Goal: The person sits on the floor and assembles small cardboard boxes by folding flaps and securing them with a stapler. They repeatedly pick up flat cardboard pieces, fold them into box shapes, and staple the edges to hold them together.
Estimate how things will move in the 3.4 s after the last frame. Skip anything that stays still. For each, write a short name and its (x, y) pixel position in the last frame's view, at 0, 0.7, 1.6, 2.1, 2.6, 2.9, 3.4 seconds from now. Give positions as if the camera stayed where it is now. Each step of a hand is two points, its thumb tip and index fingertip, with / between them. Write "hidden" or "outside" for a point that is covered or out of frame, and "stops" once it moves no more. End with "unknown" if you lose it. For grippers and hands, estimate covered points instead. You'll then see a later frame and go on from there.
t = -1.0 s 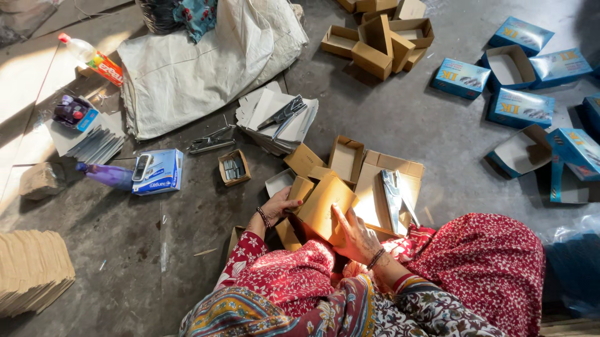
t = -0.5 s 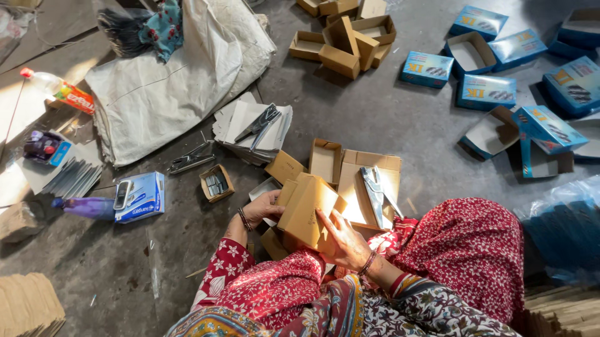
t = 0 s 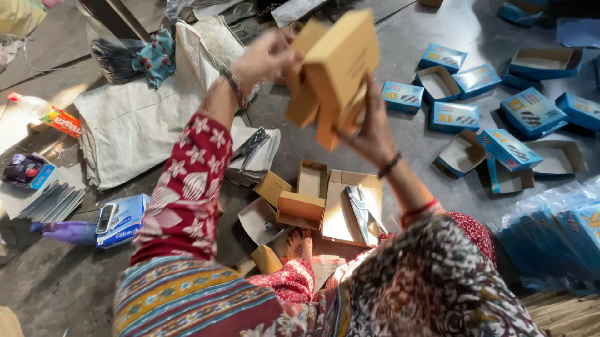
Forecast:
bunch of brown cardboard boxes: (333, 73) hidden (323, 83) stops
open brown cardboard box: (300, 210) (300, 210) (287, 198) (292, 186) (305, 97) hidden hidden
small open brown cardboard box: (312, 179) (312, 179) (312, 179) (295, 170) (301, 95) hidden hidden
left hand: (291, 59)/(282, 40) (246, 206)/(242, 196) (272, 179)/(270, 173) (300, 180)/(300, 175) (286, 136)/(291, 123) (278, 181)/(286, 161) (283, 207)/(297, 187)
right hand: (337, 133)/(369, 80) (407, 191)/(407, 172) (381, 200)/(377, 183) (379, 203)/(374, 186) stops

